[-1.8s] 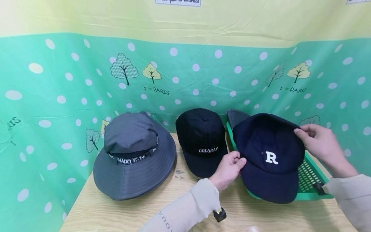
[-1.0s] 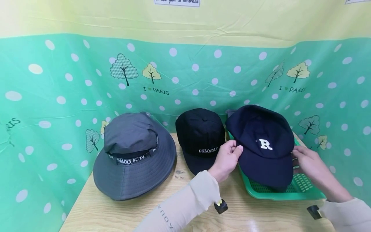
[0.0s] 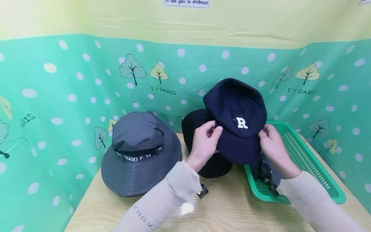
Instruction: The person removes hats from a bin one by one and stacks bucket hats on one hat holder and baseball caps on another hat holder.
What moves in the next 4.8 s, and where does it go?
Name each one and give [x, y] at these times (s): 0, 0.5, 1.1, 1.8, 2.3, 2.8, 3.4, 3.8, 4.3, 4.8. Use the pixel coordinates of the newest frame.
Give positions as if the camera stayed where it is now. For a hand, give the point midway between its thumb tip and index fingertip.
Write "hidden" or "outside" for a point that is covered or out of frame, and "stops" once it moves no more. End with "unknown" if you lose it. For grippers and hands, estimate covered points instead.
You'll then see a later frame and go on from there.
navy baseball cap with white R: [238, 119] [213, 122] [211, 127] [209, 124] [209, 134] [208, 140] stops
left hand: [221, 128] [197, 132] [189, 132] [188, 130] [190, 140] [187, 148] [188, 152] [189, 154] stops
right hand: [261, 127] [239, 125] [233, 132] [232, 121] [230, 139] [227, 153] [228, 146] [227, 147] [227, 148] [230, 161]

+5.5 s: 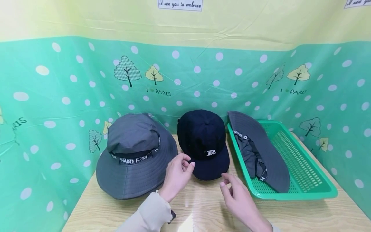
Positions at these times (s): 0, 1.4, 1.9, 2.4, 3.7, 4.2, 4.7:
left hand: [190, 163] [235, 175] [243, 174] [245, 176] stops
right hand: [220, 180] [266, 142] [265, 136] [267, 134] [264, 137] [267, 136] [276, 132]

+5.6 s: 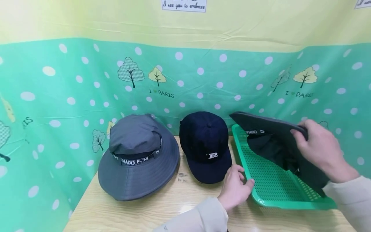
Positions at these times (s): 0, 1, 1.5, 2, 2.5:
gray bucket hat with lettered band: [281, 146] [254, 155] [256, 157] [254, 156] [277, 143]
left hand: [249, 176] [252, 159] [251, 163] [251, 164] [251, 155]
right hand: [297, 130] [258, 171] [258, 169] [259, 159] [305, 135]

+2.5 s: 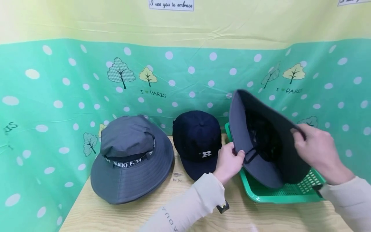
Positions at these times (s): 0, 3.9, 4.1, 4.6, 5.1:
gray bucket hat with lettered band: [268, 140] [255, 144] [238, 143] [199, 141] [163, 144]
left hand: [243, 152] [204, 129] [188, 128] [145, 133] [107, 132]
right hand: [294, 131] [294, 136] [280, 132] [239, 130] [208, 128]

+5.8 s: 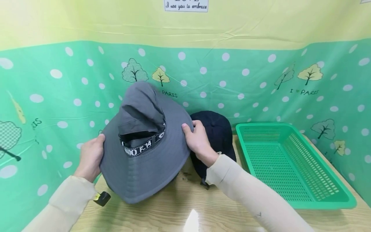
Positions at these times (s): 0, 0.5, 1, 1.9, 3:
gray bucket hat with lettered band: [144, 139] [139, 142] [137, 144] [142, 153] hidden
left hand: [97, 140] [97, 137] [99, 144] [111, 154] unknown
right hand: [184, 125] [171, 136] [169, 139] [175, 151] unknown

